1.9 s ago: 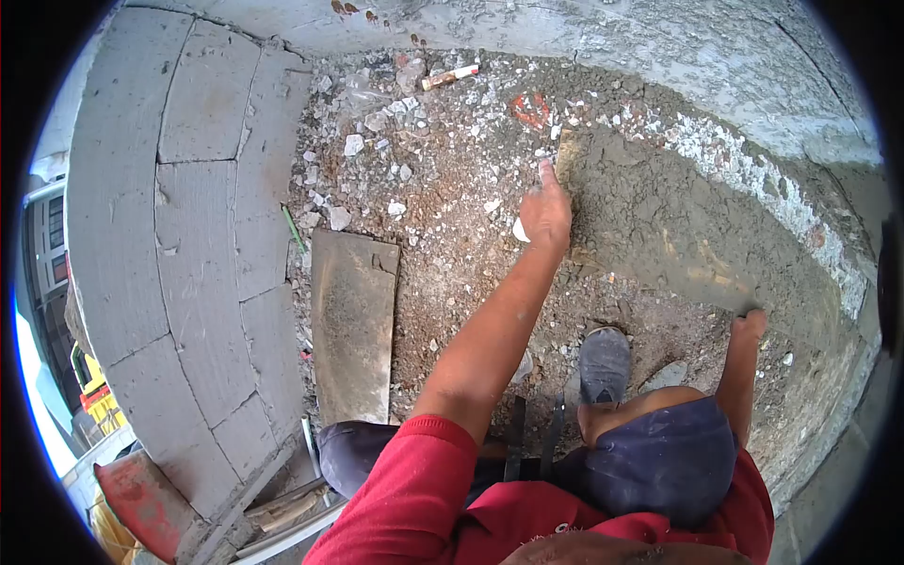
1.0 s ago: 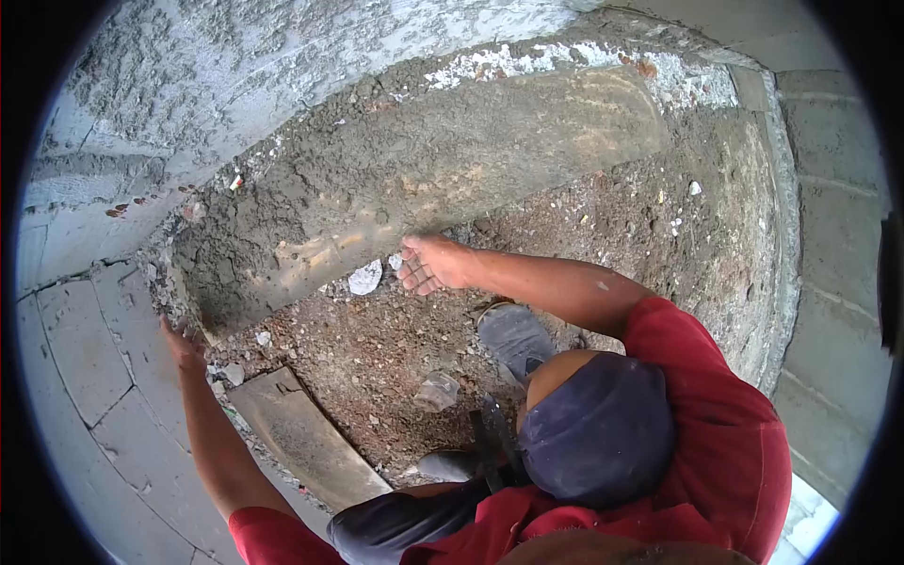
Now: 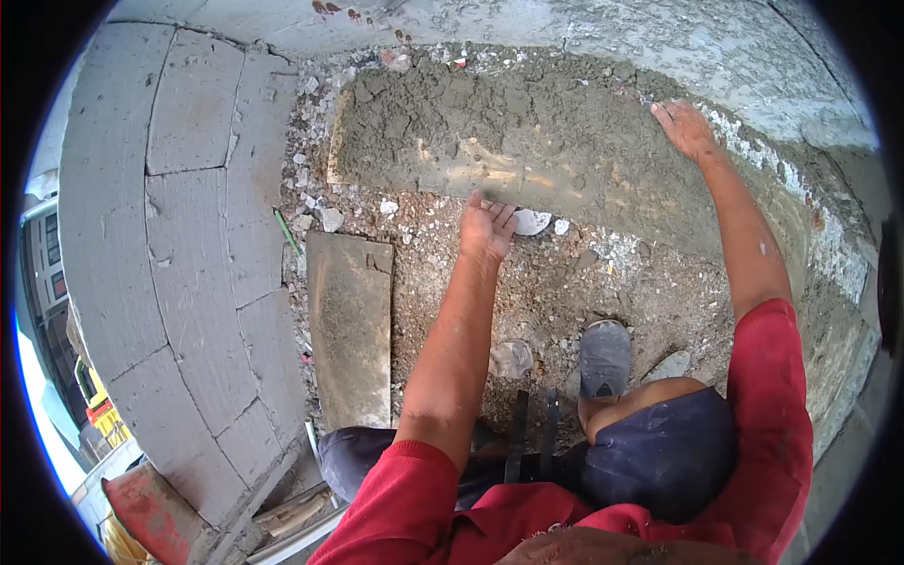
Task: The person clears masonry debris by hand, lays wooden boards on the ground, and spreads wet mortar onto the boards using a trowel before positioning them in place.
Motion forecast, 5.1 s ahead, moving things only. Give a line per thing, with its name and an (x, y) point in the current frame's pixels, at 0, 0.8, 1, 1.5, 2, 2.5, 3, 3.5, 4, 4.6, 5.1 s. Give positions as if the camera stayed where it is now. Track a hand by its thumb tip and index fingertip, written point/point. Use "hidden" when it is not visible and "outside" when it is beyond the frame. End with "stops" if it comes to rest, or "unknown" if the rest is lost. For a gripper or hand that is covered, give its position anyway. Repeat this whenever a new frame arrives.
long wooden board: (579, 144) (619, 122) (610, 123) (585, 110) stops
masonry trowel: (667, 369) (667, 369) (667, 369) (667, 369) (667, 369) (636, 306) (579, 215) (357, 167) (362, 123) (338, 130) (332, 105)
left hand: (474, 189)/(491, 199) (474, 130)/(503, 141) (479, 121)/(507, 134) (384, 222)/(384, 229) (335, 377)/(329, 373) (214, 339)/(195, 313) (86, 287)/(57, 294) (92, 290)/(73, 291) stops
right hand: (653, 109)/(668, 105) (652, 55)/(669, 72) (679, 104)/(688, 98) (695, 241)/(698, 232) (702, 310)/(714, 296) (636, 407)/(651, 399) (622, 275)/(625, 239) (389, 172)/(388, 151) (372, 137)/(392, 126) (355, 149)/(374, 129) (339, 125)/(362, 110)

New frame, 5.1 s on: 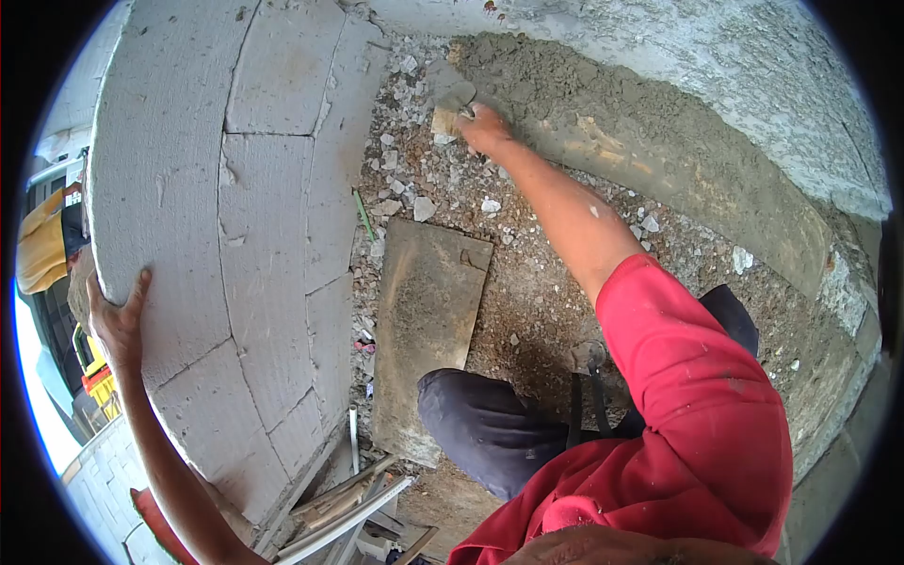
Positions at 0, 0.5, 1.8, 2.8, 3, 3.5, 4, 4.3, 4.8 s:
short wooden board: (427, 328) (427, 328) (427, 328) (414, 334) (414, 333) (394, 358) (417, 367) (445, 374) (612, 412)
masonry trowel: (453, 93) (507, 96) (552, 186) (527, 282) (524, 292) (537, 281) (556, 191) (761, 147) (760, 266)
left hand: (141, 273)/(105, 267) (142, 272)/(103, 264) (181, 345)/(141, 336) (402, 429)/(416, 421) (413, 423)/(424, 408) (388, 436)/(389, 426) (417, 432)/(436, 422) (384, 436)/(401, 417) (351, 420)/(352, 390)
right hand: (461, 116)/(479, 105) (500, 138)/(501, 140) (570, 200)/(566, 211) (541, 315)/(554, 287) (539, 320)/(552, 294) (546, 313)/(559, 287) (590, 213)/(586, 177) (744, 224)/(763, 200) (751, 294)/(755, 289)

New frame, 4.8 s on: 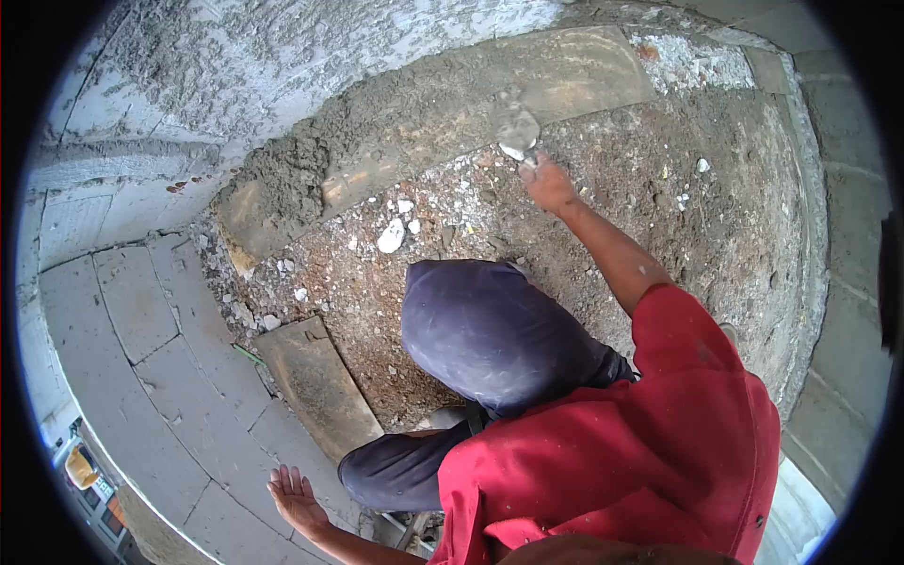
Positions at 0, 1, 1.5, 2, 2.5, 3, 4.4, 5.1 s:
long wooden board: (417, 116) (417, 116) (417, 116) (417, 116) (417, 116) (438, 170) (427, 197) (418, 205)
masonry trowel: (518, 136) (535, 91) (618, 99) (643, 128) (510, 105) (604, 174) (363, 230) (306, 293)
left hand: (270, 487)/(278, 472) (276, 398)/(274, 392) (281, 413)/(283, 406) (293, 478)/(299, 470) (311, 302)/(322, 301) (296, 257)/(307, 257) (310, 318)/(327, 304) (324, 329)/(335, 314)
right hand: (533, 166)/(545, 155) (553, 130)/(561, 110) (576, 119)/(584, 120) (638, 169)/(636, 169) (523, 167)/(538, 138) (597, 206)/(600, 209) (366, 210)/(375, 184) (309, 277)/(318, 250)

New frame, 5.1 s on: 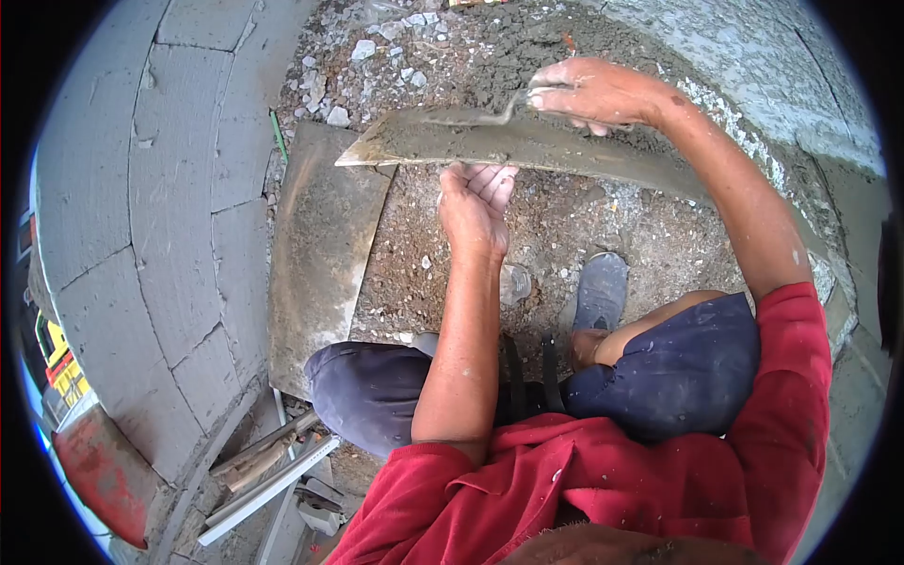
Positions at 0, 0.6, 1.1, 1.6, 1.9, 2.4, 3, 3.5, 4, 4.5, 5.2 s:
long wooden board: (586, 147) (608, 170) (610, 178) (629, 177) (620, 180) (626, 182) (622, 216) (613, 215) (633, 186) (646, 152) (638, 137)
masonry trowel: (487, 116) (647, 137) (649, 149) (717, 170) (765, 212) (634, 220) (719, 181) (607, 73) (786, 246) (877, 310) (782, 232)
left hand: (451, 169)/(479, 165) (445, 181)/(471, 181) (444, 192)/(474, 194) (446, 190)/(466, 190) (451, 198)/(471, 200) (459, 210)/(471, 208) (472, 263)/(488, 264) (468, 268)/(481, 271) (467, 220)/(479, 220) (477, 140)/(488, 142) (474, 99)/(488, 105)
right hand: (531, 106)/(538, 94) (685, 162)/(688, 169) (660, 160)/(664, 169) (724, 189)/(728, 186) (759, 233)/(763, 230) (661, 232)/(661, 204) (710, 171)/(714, 176) (606, 83)/(609, 102) (766, 277)/(772, 278) (836, 314)/(846, 330) (780, 273)/(786, 268)

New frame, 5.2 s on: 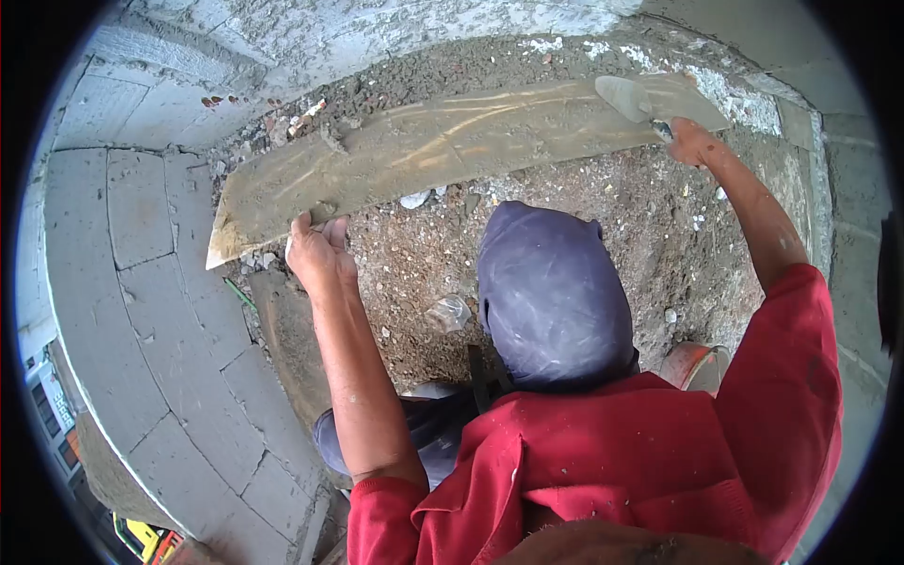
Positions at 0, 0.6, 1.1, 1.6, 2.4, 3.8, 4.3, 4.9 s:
long wooden board: (459, 138) (475, 144) (493, 170) (499, 178) (495, 156) (438, 89) stops
short wooden board: (294, 360) (294, 360) (294, 360) (294, 360) (294, 360) (294, 360) (317, 381) (274, 391)
masonry trowel: (631, 103) (307, 190) (637, 50) (563, 70) (717, 209) hidden hidden (701, 241)
left hand: (302, 218)/(315, 213) (336, 255)/(346, 253) (355, 276)/(366, 272) (363, 289)/(373, 286) (333, 259)/(344, 254) (285, 423)/(299, 418) (356, 438)/(371, 423) (315, 467)/(324, 448)
right hand: (670, 137)/(676, 127) (359, 200)/(374, 193) (646, 94)/(650, 86) (591, 125)/(598, 111) (654, 119)/(636, 117) (528, 117)/(535, 135) (524, 200)/(534, 197) (651, 232)/(672, 237)

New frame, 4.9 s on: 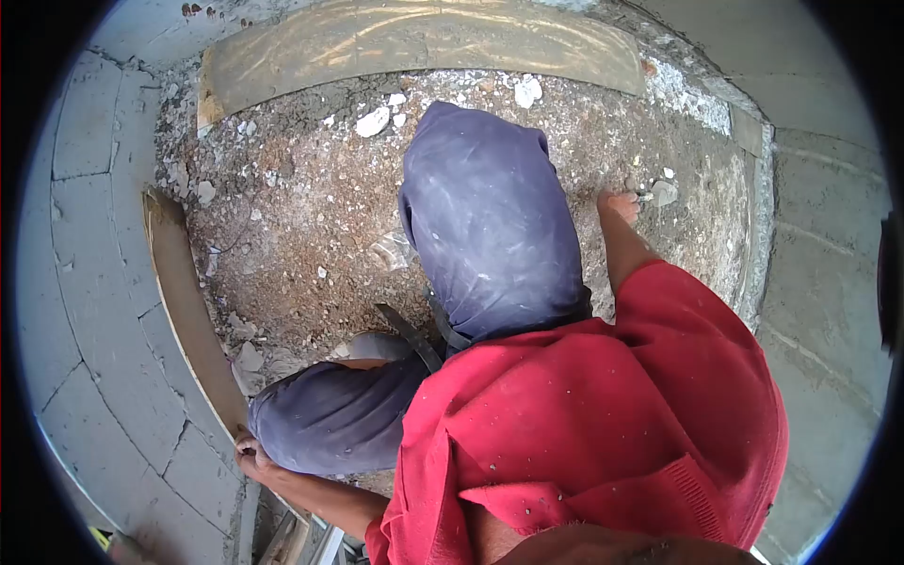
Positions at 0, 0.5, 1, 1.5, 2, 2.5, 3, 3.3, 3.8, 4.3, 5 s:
short wooden board: (195, 339) (202, 374) (169, 407) (83, 377) (106, 395) (247, 363) (177, 261) (197, 229) (198, 219) (202, 220) (177, 181)
masonry trowel: (658, 194) (655, 190) (586, 123) outside (202, 170) (340, 128) (338, 149) (351, 146) (358, 138) (355, 138) (295, 65)
left hand: (241, 439)/(251, 416) (228, 475)/(228, 464) (193, 456)/(207, 450) (97, 347)/(130, 352) (117, 397)/(142, 385) (306, 471)/(304, 447) (204, 305)/(220, 279) (232, 288)/(249, 275) (235, 355)/(243, 340) (214, 341)/(222, 348) (201, 296)/(209, 293)
right hand: (605, 187)/(625, 195) (616, 179)/(633, 177) (581, 147)/(586, 141) (408, 24)/(390, 23) (290, 152)/(278, 127) (401, 136)/(404, 110) (414, 152)/(413, 123) (424, 161)/(432, 137) (430, 160)/(436, 138) (425, 162)/(433, 139) (366, 67)/(367, 43)

